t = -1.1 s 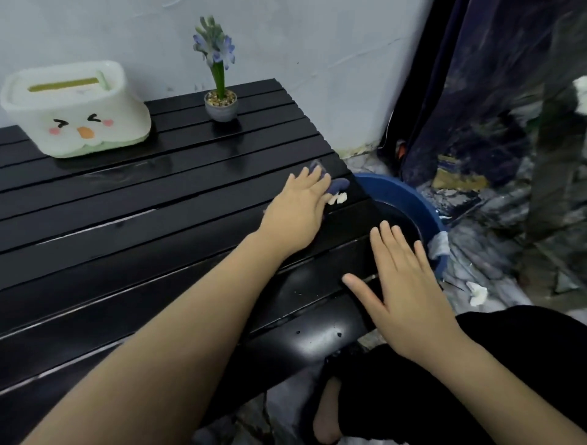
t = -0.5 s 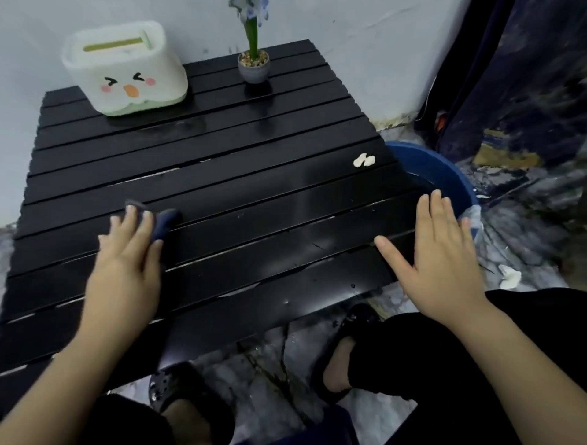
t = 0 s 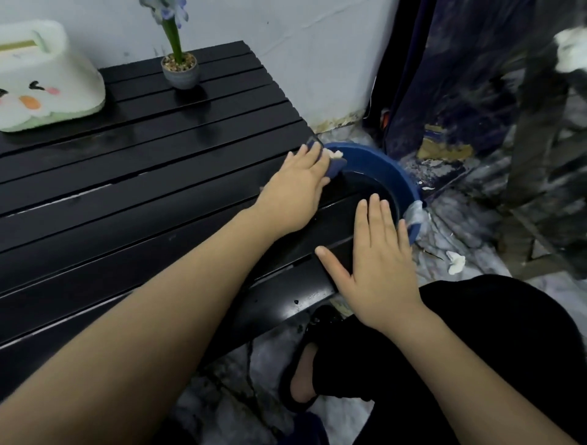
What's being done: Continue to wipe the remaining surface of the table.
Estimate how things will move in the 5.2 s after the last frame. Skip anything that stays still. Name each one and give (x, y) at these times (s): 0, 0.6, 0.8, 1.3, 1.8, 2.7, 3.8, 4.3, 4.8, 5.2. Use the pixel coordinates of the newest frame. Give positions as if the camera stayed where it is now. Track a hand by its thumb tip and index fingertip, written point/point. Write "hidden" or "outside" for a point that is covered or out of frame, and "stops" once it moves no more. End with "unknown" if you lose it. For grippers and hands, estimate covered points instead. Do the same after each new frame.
blue cloth: (316, 170) (173, 248) (128, 315) (298, 242) (362, 193) (268, 170) (7, 269) (260, 297) (67, 317) (104, 292)
left hand: (324, 176)/(323, 148) (165, 274)/(184, 228) (106, 359)/(126, 307) (296, 278)/(311, 240) (369, 201)/(374, 176) (273, 184)/(273, 159) outside (211, 372)/(223, 328) (12, 400)/(3, 366) (31, 382)/(26, 335)
right hand: (322, 246)/(365, 204) (338, 250)/(380, 203) (344, 256)/(388, 209) (328, 286)/(382, 211) (326, 285)/(382, 207) (275, 269)/(318, 205) (229, 257)/(240, 209) (235, 245)/(240, 208) (171, 306)/(171, 255) (178, 299)/(173, 255)

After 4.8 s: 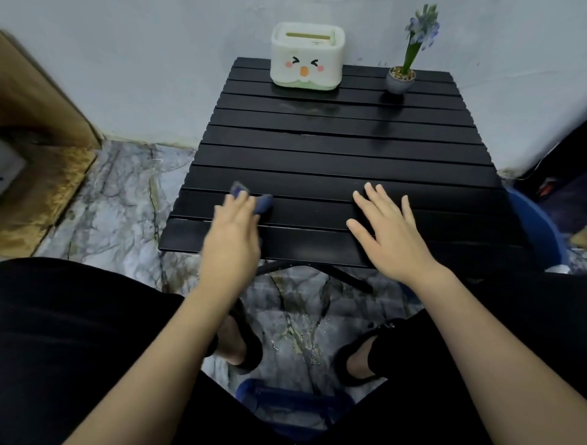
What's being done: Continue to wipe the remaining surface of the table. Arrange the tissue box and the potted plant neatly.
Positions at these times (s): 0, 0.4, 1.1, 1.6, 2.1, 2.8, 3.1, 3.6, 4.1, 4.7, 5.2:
blue cloth: (246, 209) (279, 203) (260, 211) (232, 208) (236, 237) stops
white tissue box with cartoon face: (307, 56) (307, 56) (307, 56) (307, 56) (307, 56) (307, 56) (307, 60) (301, 80) (300, 90) stops
left hand: (251, 222)/(250, 204) (282, 211)/(281, 189) (255, 182)/(243, 186) (281, 211)/(257, 179) (284, 170)/(267, 145) (290, 79)/(268, 20) (287, 85)/(274, 30) (275, 118)/(263, 53) (251, 109)/(256, 57) (376, 119)/(385, 103) (378, 140)/(379, 132)
right hand: (352, 219)/(357, 191) (356, 218)/(358, 192) (355, 218)/(358, 191) (348, 224)/(357, 191) (327, 195)/(343, 164) (316, 85)/(344, 32) (321, 76)/(340, 37) (322, 103)/(342, 59) (339, 117)/(360, 67) (387, 99)/(391, 72) (384, 90)/(379, 73)

